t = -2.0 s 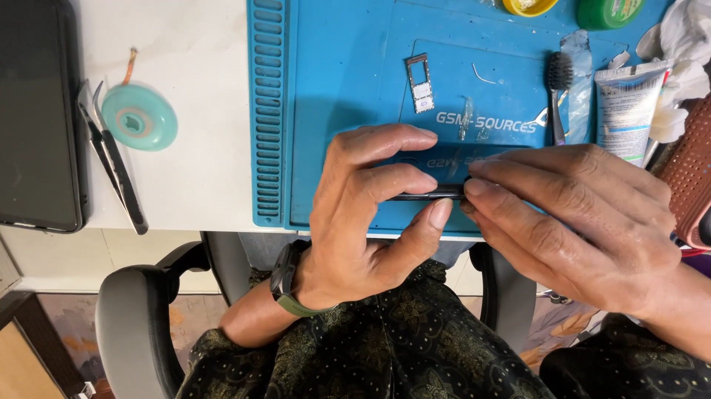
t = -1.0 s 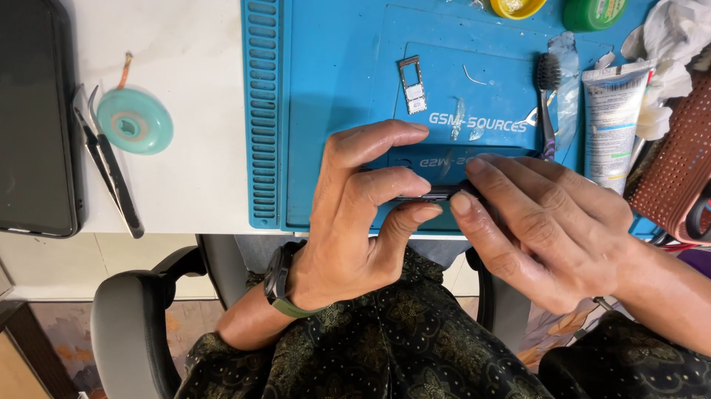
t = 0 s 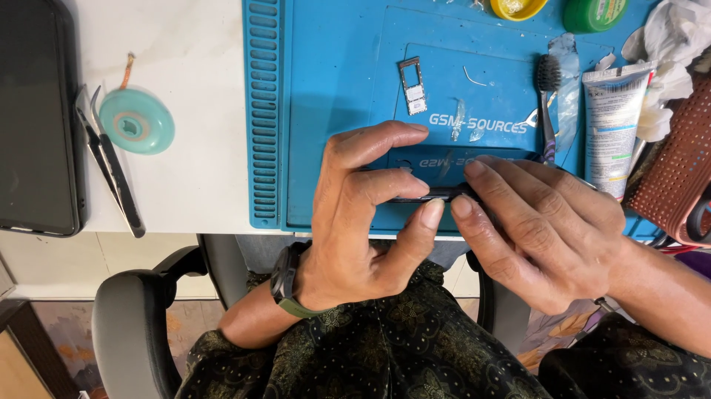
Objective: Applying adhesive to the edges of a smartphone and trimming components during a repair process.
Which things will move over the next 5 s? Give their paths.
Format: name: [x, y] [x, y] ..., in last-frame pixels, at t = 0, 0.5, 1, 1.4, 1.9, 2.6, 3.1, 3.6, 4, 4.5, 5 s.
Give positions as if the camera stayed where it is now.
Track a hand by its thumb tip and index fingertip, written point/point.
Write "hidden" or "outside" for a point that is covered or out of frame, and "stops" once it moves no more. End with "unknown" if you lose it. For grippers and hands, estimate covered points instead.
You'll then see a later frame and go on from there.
black smartphone: [442, 193] [448, 193] [458, 186] [467, 192] [475, 191] [469, 190] [436, 260] [428, 382] [413, 387] [423, 360] [432, 321]
left hand: [431, 206]/[421, 188] [432, 207]/[422, 187] [449, 212]/[394, 131] [453, 203]/[409, 153] [449, 203]/[410, 162] [458, 213]/[400, 154] [432, 323]/[419, 144] [430, 390]/[410, 304] [437, 377]/[358, 311] [450, 361]/[335, 247] [461, 369]/[393, 210]
right hand: [469, 219]/[460, 202] [484, 196]/[473, 189] [478, 182]/[489, 156] [474, 187]/[489, 164] [470, 201]/[504, 156] [494, 191]/[503, 155] [484, 288]/[501, 254] [464, 374]/[493, 375] outside/[468, 389] [466, 394]/[468, 376] [476, 395]/[490, 365]

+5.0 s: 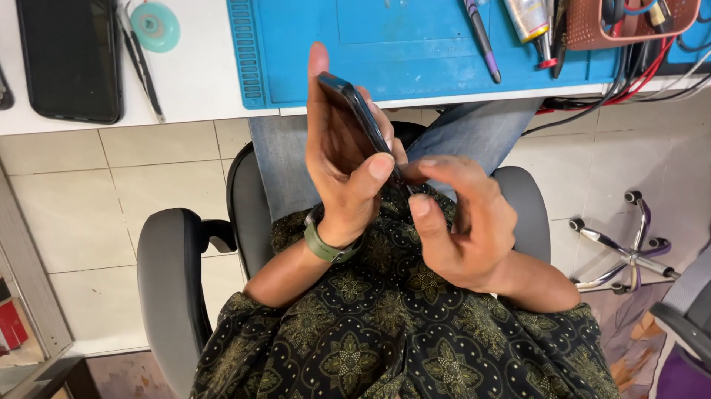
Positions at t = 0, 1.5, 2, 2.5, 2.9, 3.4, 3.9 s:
black smartphone: [364, 139] [336, 175] outside [325, 36] [319, 46] [320, 43] [306, 32]
left hand: [388, 154]/[313, 53] [352, 165]/[289, 55] [373, 12]/outside [355, 72]/outside [354, 75]/outside [356, 71]/outside [347, 65]/outside

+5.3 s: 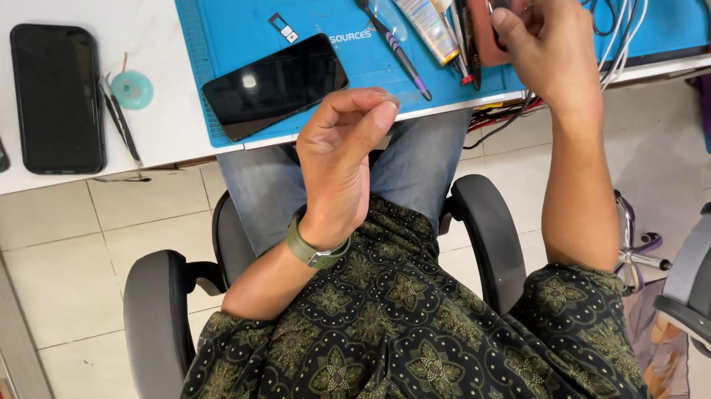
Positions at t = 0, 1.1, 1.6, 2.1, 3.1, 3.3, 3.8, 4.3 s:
black-handled scissors: [500, 20] [502, 103] [365, 145] [367, 146] [384, 117] [377, 121] [379, 121] [439, 118]
small clear plastic strip: [393, 103] [352, 112] [346, 112] [347, 114] [339, 145] [337, 149] [341, 151] [384, 116]
left hand: [387, 113]/[379, 104] [351, 127]/[330, 122] [340, 134]/[320, 131] [339, 135]/[320, 130] [327, 178]/[338, 106] [325, 172]/[338, 89] [327, 174]/[316, 110] [381, 137]/[369, 120]
right hand: [497, 12]/[517, 34] [465, 165]/[474, 119] [358, 215]/[365, 161] [356, 206]/[365, 163] [364, 153]/[397, 110] [359, 148]/[393, 105] [362, 138]/[398, 103] [414, 108]/[453, 91]

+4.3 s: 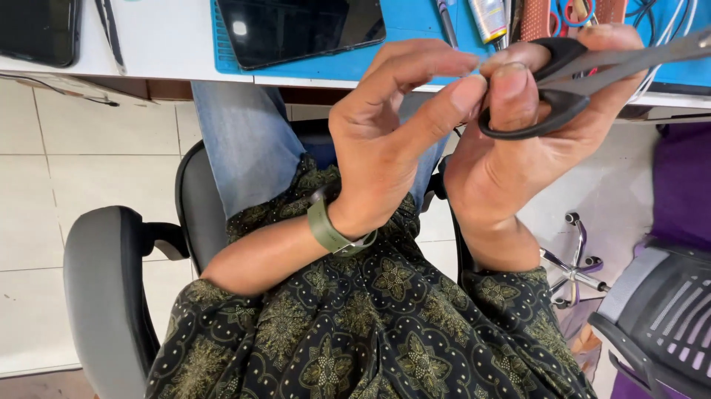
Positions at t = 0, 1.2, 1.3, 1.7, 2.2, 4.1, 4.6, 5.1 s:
black smartphone: [300, 22] [300, 22] [300, 22] [300, 22] [300, 22] [335, 20] [404, 77] [350, 211]
black-handled scissors: [594, 75] [474, 134] [470, 138] [467, 128] [468, 123] hidden hidden hidden
small clear plastic strip: [480, 71] [483, 90] [485, 92] [480, 81] [479, 81] [431, 77] [423, 109] [416, 142]
left hand: [469, 97]/[462, 72] [462, 115]/[463, 103] [462, 116]/[463, 100] [464, 106]/[461, 95] [463, 105]/[460, 95] [328, 92]/outside [386, 163]/[383, 6] [384, 256]/[386, 159]
right hand: [516, 69]/[586, 54] [450, 209]/[459, 104] [448, 212]/[465, 102] [440, 202]/[449, 144] [435, 188]/[453, 148] [455, 73]/[481, 51] [532, 103]/[579, 53] [431, 196]/[431, 160]

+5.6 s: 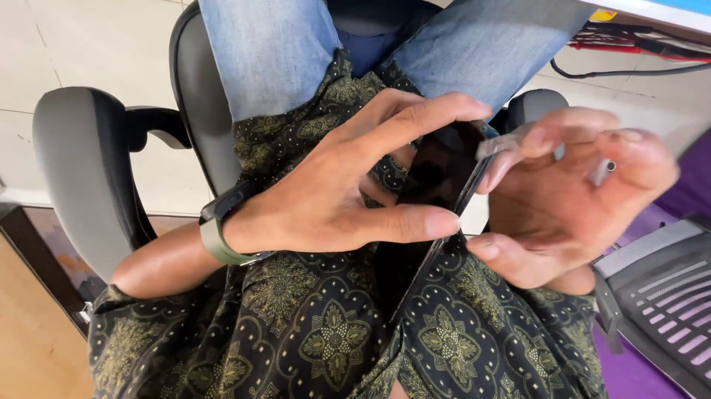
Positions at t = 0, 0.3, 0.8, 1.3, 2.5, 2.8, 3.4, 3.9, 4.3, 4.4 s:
black smartphone: [428, 211] [433, 208] [430, 208] [426, 208] [429, 200] [427, 198] [426, 191] stops
left hand: [448, 224]/[477, 112] [447, 222]/[475, 106] [438, 228]/[472, 108] [428, 230]/[467, 108] [421, 227]/[476, 106] [418, 230]/[476, 103] [416, 229]/[476, 101] [418, 226]/[474, 102] [422, 220]/[475, 106] [421, 218]/[473, 104]
right hand: [480, 222]/[614, 144] [465, 229]/[590, 130] [453, 231]/[579, 137] [472, 215]/[603, 138] [457, 224]/[562, 140] [458, 223]/[564, 140] [453, 223]/[566, 140] [449, 220]/[560, 142] [453, 222]/[568, 148] [453, 221]/[567, 149]

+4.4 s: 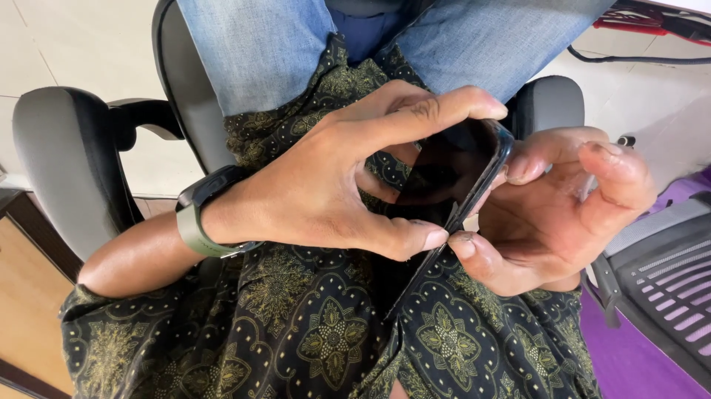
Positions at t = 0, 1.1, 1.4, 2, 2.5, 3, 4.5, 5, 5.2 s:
small clear plastic strip: hidden hidden hidden [451, 256] [450, 238] [451, 236] [455, 230] [460, 226] [461, 224]
left hand: [429, 230]/[489, 107] [439, 227]/[494, 109] [444, 225]/[493, 106] [439, 219]/[476, 102] [441, 217]/[478, 103] [440, 218]/[479, 104] [442, 219]/[479, 107] [440, 218]/[484, 108] [441, 228]/[480, 104]
right hand: [461, 230]/[597, 163] [486, 227]/[623, 168] [540, 270]/[654, 217] [487, 267]/[510, 196] [485, 249]/[554, 180] [482, 245]/[555, 175] [461, 261]/[511, 181] [454, 257]/[513, 179] [455, 255]/[514, 176]

